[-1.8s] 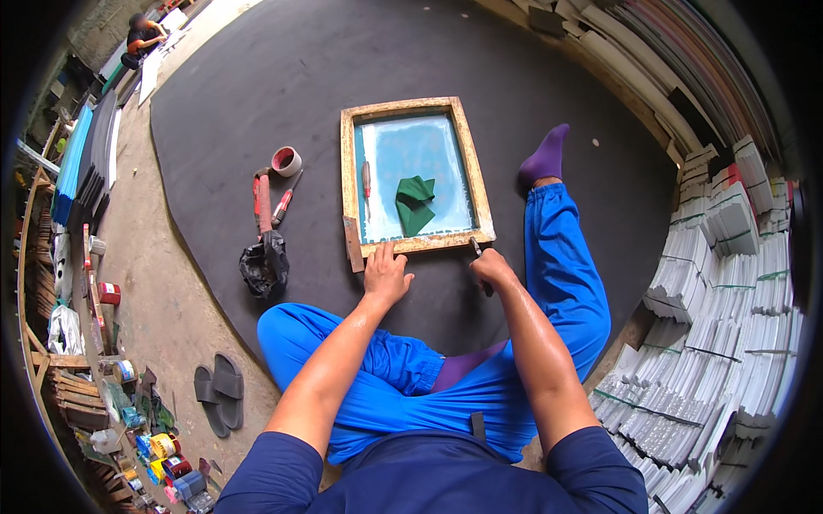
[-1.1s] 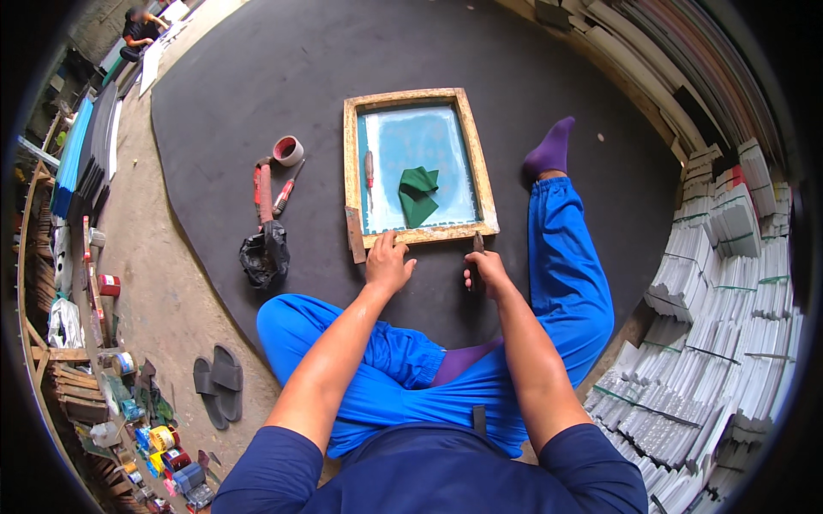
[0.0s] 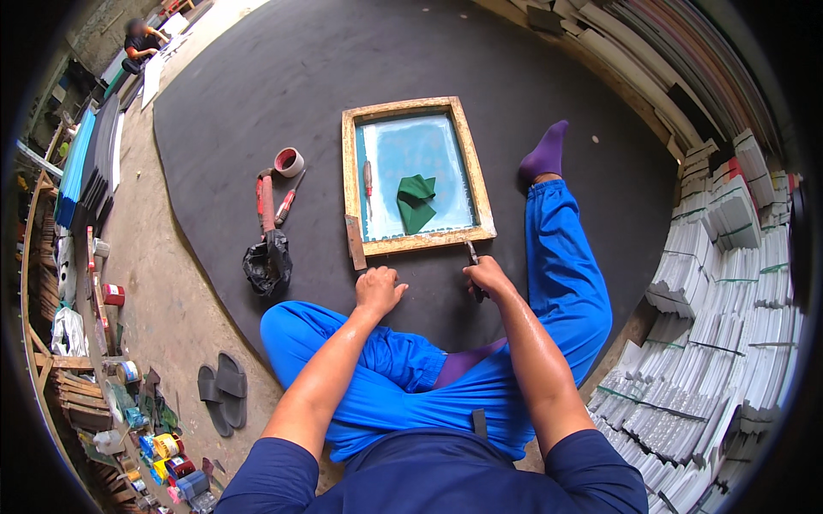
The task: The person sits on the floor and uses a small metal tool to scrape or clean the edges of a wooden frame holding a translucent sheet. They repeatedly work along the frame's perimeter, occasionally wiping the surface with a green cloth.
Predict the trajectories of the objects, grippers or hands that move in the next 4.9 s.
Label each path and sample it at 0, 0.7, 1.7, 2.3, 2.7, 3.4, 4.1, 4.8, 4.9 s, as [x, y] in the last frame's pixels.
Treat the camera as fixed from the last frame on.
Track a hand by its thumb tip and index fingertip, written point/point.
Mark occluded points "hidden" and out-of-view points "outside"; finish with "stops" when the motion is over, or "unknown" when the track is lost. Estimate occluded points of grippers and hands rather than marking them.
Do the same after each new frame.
dark metal pliers: [475, 266] [479, 255] [429, 289] [478, 262] [479, 255] [477, 255] [430, 290] [429, 301] [435, 299]
left hand: [406, 289]/[396, 280] [417, 274]/[411, 264] [412, 276]/[411, 272] [410, 289]/[396, 278] [424, 273]/[417, 256] [421, 271]/[416, 259] [414, 277]/[414, 273] [403, 285]/[398, 285] [400, 288]/[394, 288]
right hand: [464, 271]/[468, 274] [476, 264]/[478, 267] [427, 301]/[422, 298] [466, 265]/[473, 272] [471, 259]/[479, 270] [476, 262]/[478, 264] [431, 301]/[433, 306] [423, 310]/[423, 308] [430, 306]/[431, 306]

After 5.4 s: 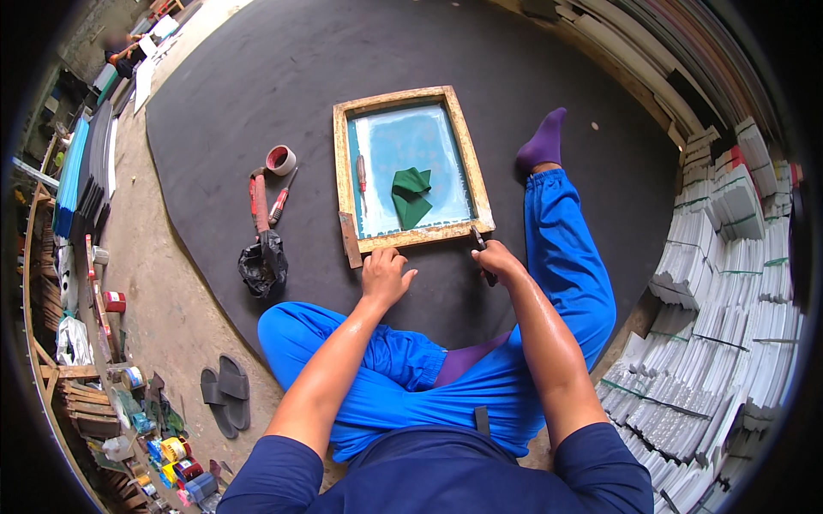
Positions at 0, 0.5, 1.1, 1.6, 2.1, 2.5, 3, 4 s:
dark metal pliers: [484, 249] [484, 246] [481, 245] [479, 244] [477, 238] [480, 238] [479, 243] [435, 274]
right hand: [471, 252]/[478, 258] [482, 254]/[481, 258] [477, 256]/[475, 254] [469, 249]/[473, 254] [477, 251]/[480, 251] [480, 251]/[482, 250] [482, 257]/[480, 248] [439, 288]/[438, 276]

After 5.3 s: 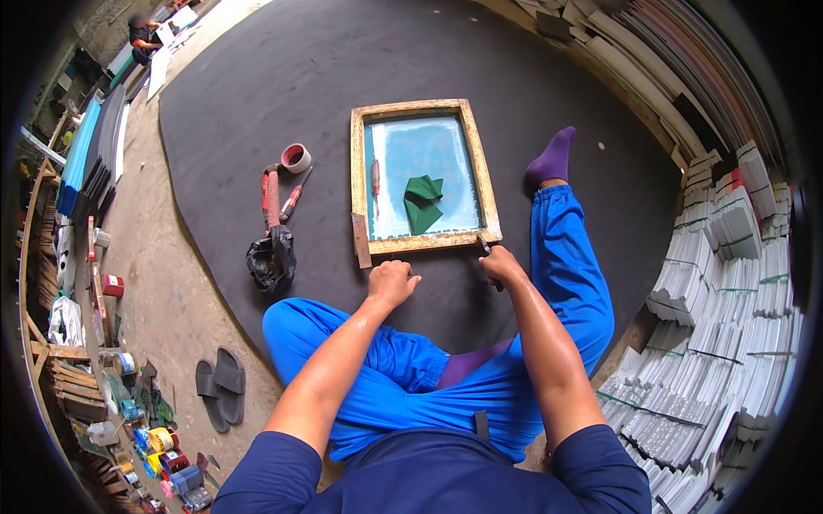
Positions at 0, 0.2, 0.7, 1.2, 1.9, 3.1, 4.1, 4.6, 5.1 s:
dark metal pliers: [487, 252] [487, 252] [484, 256] [449, 278] [458, 277] [483, 252] [422, 290] [452, 278] [481, 259]
left hand: [419, 278]/[408, 275] [421, 278]/[410, 274] [415, 266]/[411, 252] [418, 274]/[419, 260] [403, 295]/[392, 291] [414, 276]/[408, 266] [402, 278]/[400, 277] [401, 292]/[390, 292] [415, 282]/[403, 284]
right hand: [483, 259]/[490, 271] [489, 263]/[490, 271] [480, 263]/[485, 262] [448, 287]/[451, 284] [450, 287]/[451, 285] [483, 259]/[487, 258] [422, 299]/[421, 298] [444, 287]/[449, 290] [482, 268]/[482, 273]

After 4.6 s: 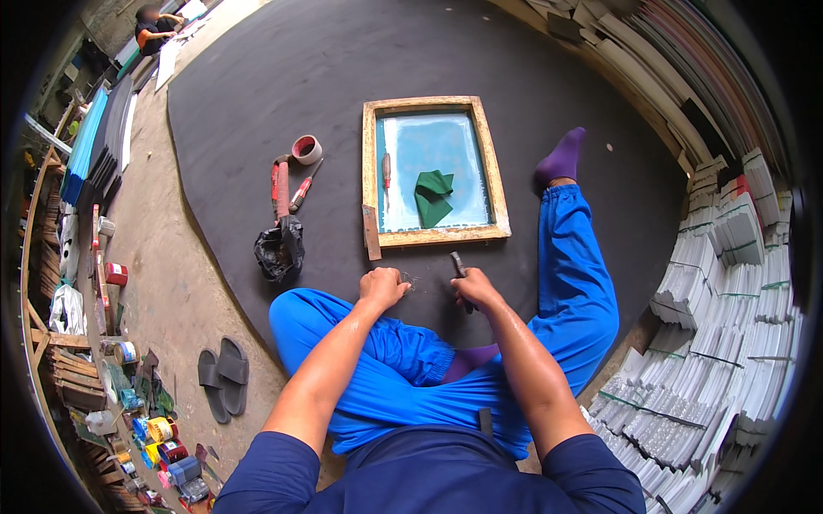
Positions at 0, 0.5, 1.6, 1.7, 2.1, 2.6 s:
dark metal pliers: [460, 274] [490, 256] [486, 260] [485, 261] [441, 287] [429, 298]
left hand: [409, 286]/[398, 286] [424, 276]/[411, 277] [420, 260]/[410, 259] [420, 260]/[409, 258] [422, 273]/[419, 267] [401, 278]/[397, 278]
right hand: [452, 282]/[457, 286] [491, 265]/[490, 270] [474, 262]/[476, 267] [473, 262]/[476, 267] [435, 298]/[435, 297] [426, 301]/[421, 297]

